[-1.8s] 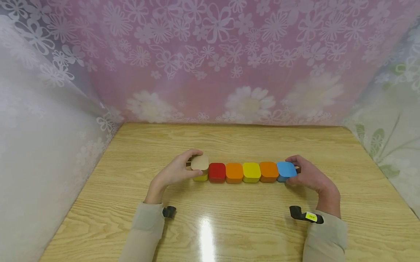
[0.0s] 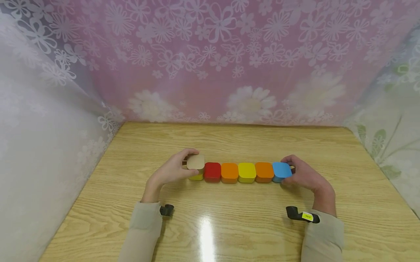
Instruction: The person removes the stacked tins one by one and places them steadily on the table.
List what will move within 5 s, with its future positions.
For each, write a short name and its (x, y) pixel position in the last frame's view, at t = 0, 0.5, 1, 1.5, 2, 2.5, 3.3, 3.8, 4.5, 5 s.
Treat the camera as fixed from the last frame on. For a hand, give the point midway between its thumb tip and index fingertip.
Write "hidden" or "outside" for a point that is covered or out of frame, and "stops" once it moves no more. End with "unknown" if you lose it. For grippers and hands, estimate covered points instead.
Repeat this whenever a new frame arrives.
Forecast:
beige square tin: (196, 164) (193, 164) (192, 164) (191, 164) (192, 164) (192, 163) (201, 159) (230, 154) (275, 150) (295, 157)
left hand: (204, 162) (201, 161) (200, 162) (200, 162) (200, 162) (199, 163) (199, 168) stops
right hand: (284, 172) (281, 172) (279, 171) (273, 160) (213, 163) (198, 168) (207, 162) (236, 156) (281, 151) (301, 156)

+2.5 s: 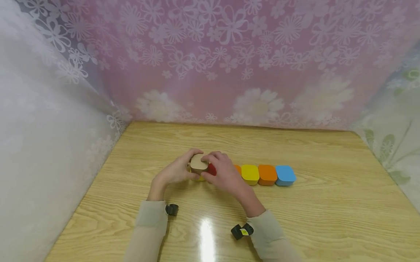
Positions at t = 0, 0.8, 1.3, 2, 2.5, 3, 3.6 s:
beige square tin: (199, 164) (209, 160) (238, 155) (283, 152) (303, 159) (308, 167) (304, 176)
right hand: (206, 168) (215, 162) (244, 157) (289, 154) (309, 159) (314, 167) (310, 173)

